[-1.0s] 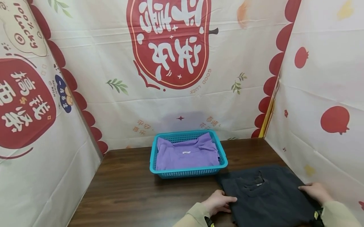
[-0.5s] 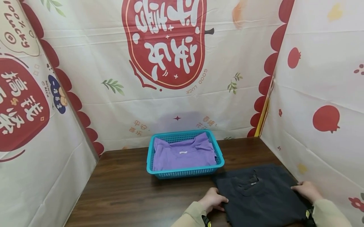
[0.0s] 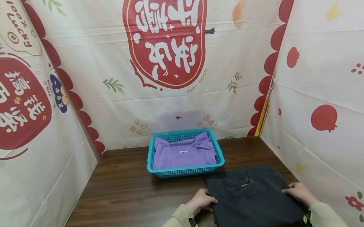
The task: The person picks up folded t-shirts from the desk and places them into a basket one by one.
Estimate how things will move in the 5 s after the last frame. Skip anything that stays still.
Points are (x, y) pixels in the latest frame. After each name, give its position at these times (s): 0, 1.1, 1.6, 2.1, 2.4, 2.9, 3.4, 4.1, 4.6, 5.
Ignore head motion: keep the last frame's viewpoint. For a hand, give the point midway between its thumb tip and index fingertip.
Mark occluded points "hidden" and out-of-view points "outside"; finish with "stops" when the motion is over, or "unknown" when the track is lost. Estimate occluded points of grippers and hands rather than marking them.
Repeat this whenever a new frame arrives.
black folded t-shirt: (251, 196) (213, 203) (195, 206) (194, 204) (194, 203) (194, 202) (192, 195) (191, 178) (186, 151) (185, 145)
left hand: (221, 201) (181, 209) (165, 209) (164, 205) (165, 201) (161, 198) (158, 190) (154, 171) (154, 142) (159, 137)

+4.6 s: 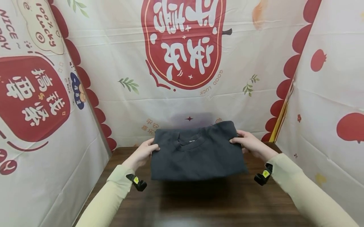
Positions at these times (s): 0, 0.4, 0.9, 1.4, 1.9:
left hand: (166, 143) (170, 138) (173, 139) (177, 143) (175, 146)
right hand: (236, 135) (231, 132) (227, 136) (225, 142) (226, 143)

